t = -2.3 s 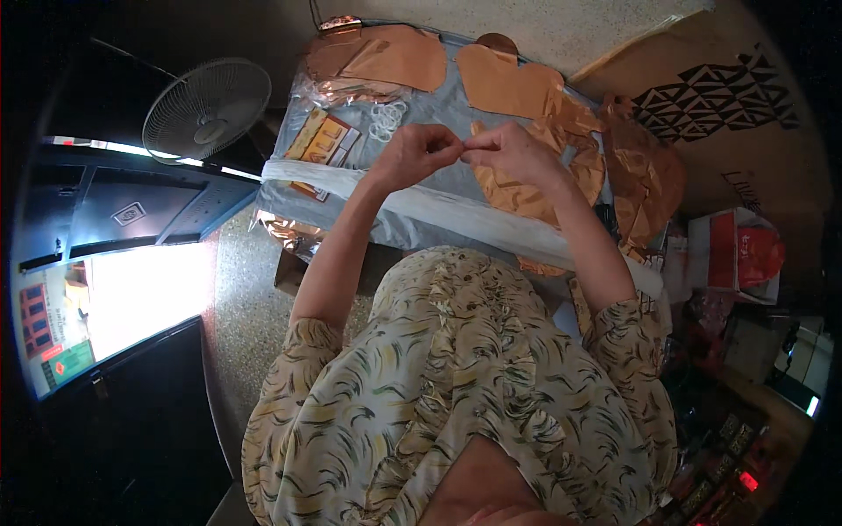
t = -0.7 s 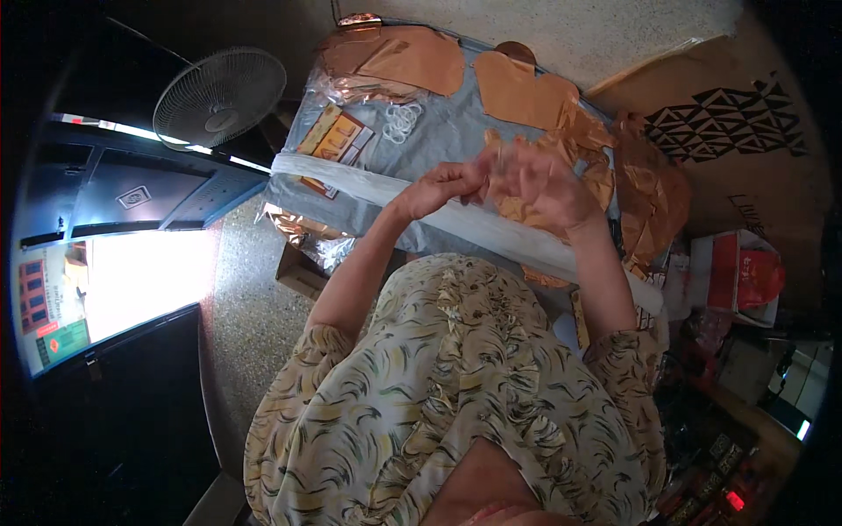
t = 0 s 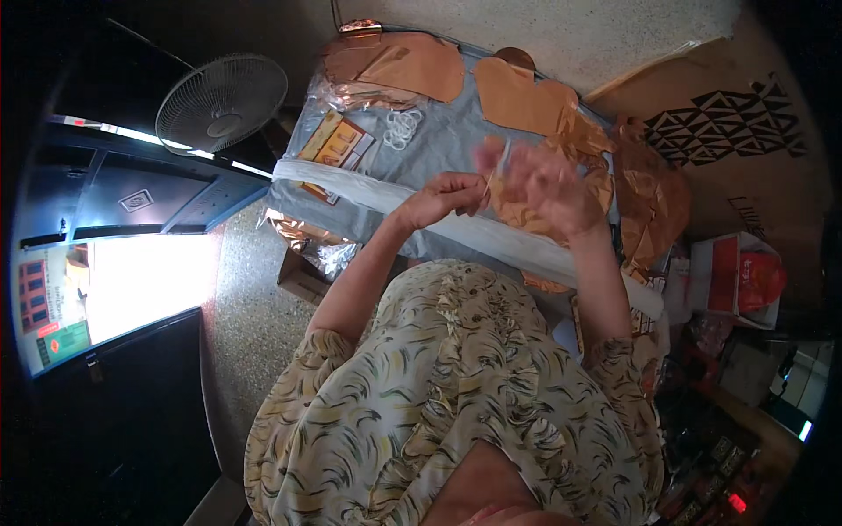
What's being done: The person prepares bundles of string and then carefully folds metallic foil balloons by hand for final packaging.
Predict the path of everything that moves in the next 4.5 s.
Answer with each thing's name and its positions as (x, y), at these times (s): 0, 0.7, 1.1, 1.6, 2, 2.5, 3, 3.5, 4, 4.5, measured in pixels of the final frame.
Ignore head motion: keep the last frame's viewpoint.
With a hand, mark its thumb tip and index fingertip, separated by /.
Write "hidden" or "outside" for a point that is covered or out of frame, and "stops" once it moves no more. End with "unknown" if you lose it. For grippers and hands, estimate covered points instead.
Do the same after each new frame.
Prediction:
length of white string: (504, 158) (497, 140) (475, 196) (480, 174) (475, 155) (481, 179) (481, 200) (481, 199) (438, 150) (410, 121)
left hand: (481, 188)/(474, 206) (463, 163)/(464, 182) (455, 166)/(460, 182) (465, 175)/(464, 189) (465, 169)/(477, 180) (453, 158)/(465, 153) (471, 204)/(476, 202) (473, 204)/(473, 204) (400, 121)/(399, 116) (395, 140)/(402, 128)
right hand: (514, 191)/(491, 189) (501, 171)/(482, 150) (488, 188)/(473, 187) (494, 165)/(471, 178) (491, 159)/(466, 152) (488, 177)/(470, 173) (485, 202)/(472, 209) (482, 207)/(474, 206) (531, 216)/(525, 212) (519, 243)/(516, 239)

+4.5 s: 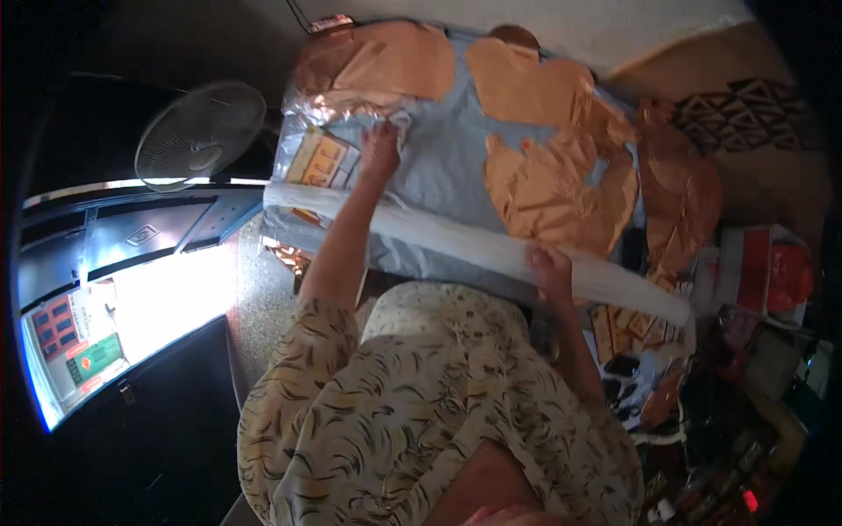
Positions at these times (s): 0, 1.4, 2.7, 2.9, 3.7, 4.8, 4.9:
length of white string: hidden hidden (481, 211) (484, 214) (495, 239) (499, 249) (524, 221)
left hand: (384, 146)/(390, 131) (486, 217)/(483, 213) (471, 217)/(465, 215) (474, 217)/(469, 214) (484, 229)/(484, 242) (468, 222)/(469, 239) (474, 226)/(474, 243)
right hand: (533, 254)/(529, 248) (519, 236)/(519, 218) (488, 222)/(485, 213) (490, 224)/(484, 221) (507, 240)/(496, 241) (523, 276)/(490, 245) (528, 273)/(487, 242)

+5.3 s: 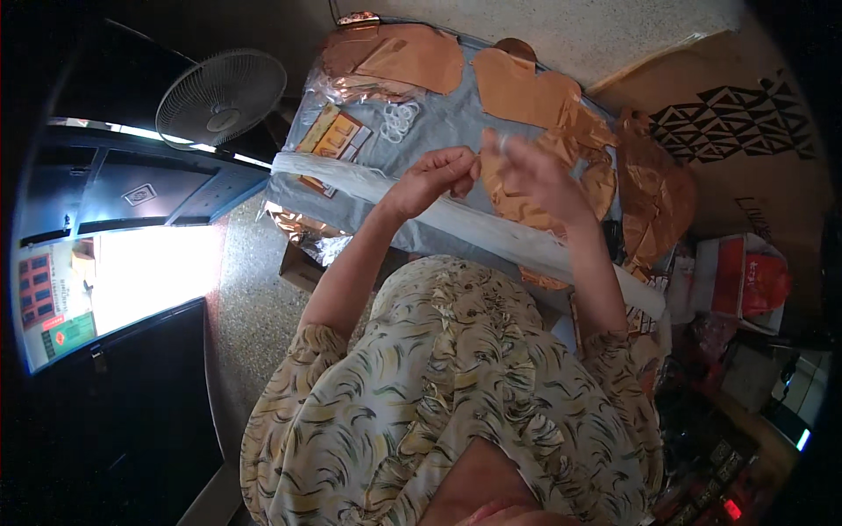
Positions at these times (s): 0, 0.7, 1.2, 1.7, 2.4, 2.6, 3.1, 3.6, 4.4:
length of white string: (504, 145) (496, 174) (496, 155) (492, 167) (485, 168) (479, 196) (477, 222) (470, 178) hidden
left hand: (468, 158)/(470, 180) (468, 162)/(465, 182) (476, 165)/(475, 186) (446, 137)/(473, 131) (447, 160)/(475, 163) (459, 189)/(473, 177) (467, 226)/(470, 221) (454, 173)/(453, 169) (379, 129)/(390, 115)
right hand: (514, 175)/(497, 143) (494, 196)/(485, 180) (514, 178)/(482, 164) (504, 170)/(479, 169) (489, 189)/(482, 168) (483, 209)/(475, 206) (482, 227)/(469, 234) (517, 163)/(508, 159) (583, 162)/(577, 158)

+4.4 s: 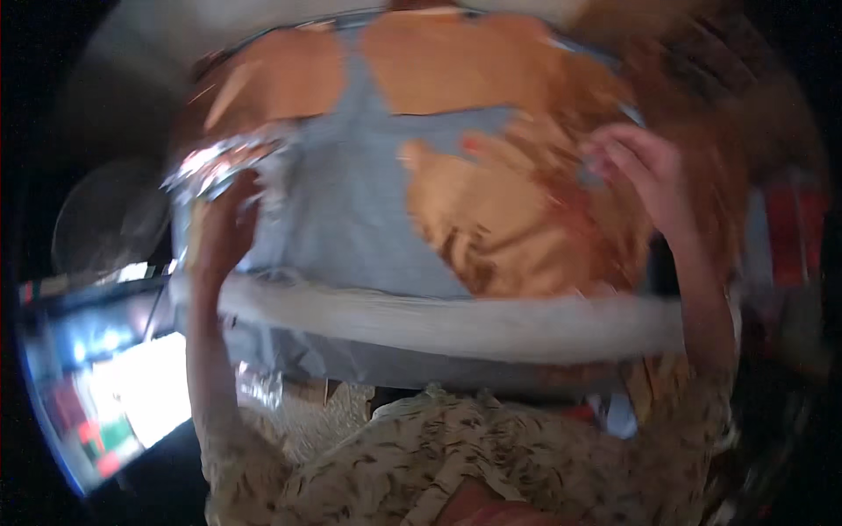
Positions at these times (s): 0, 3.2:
large hank of white strings: (454, 326) (437, 396)
left hand: (253, 207)/(259, 179) (145, 376)/(135, 365)
right hand: (611, 145)/(596, 140) (721, 307)/(725, 293)

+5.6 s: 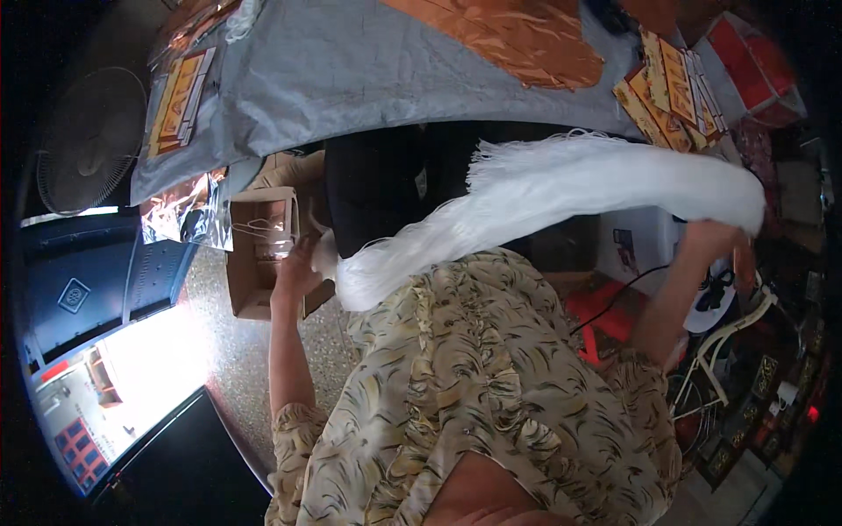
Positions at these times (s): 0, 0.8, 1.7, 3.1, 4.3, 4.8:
large hank of white strings: (539, 188) (457, 211) (391, 188) (420, 165) stops
length of white string: hidden hidden hidden hidden (657, 187) (697, 221)
left hand: (314, 270)/(312, 237) (281, 242)/(271, 222) (265, 218)/(266, 205) (486, 188)/(488, 186) (354, 185)/(355, 183) (560, 210)/(568, 204)
right hand: (710, 179)/(726, 173) (691, 162)/(682, 137) (518, 202)/(522, 147) (497, 168)/(471, 163) (795, 198)/(793, 214) unknown

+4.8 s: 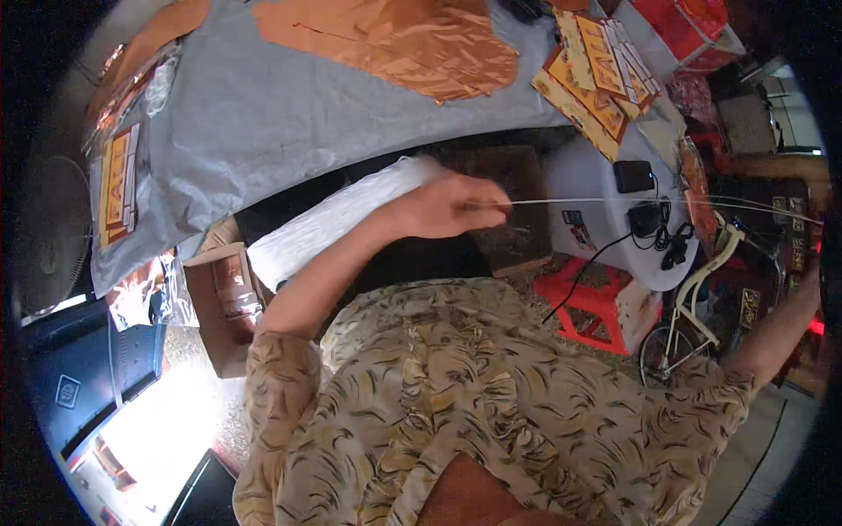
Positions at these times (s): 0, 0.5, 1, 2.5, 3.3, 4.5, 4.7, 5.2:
length of white string: (645, 200) (413, 150) hidden (372, 18) (373, 58) (335, 43) (283, 161) (189, 64)

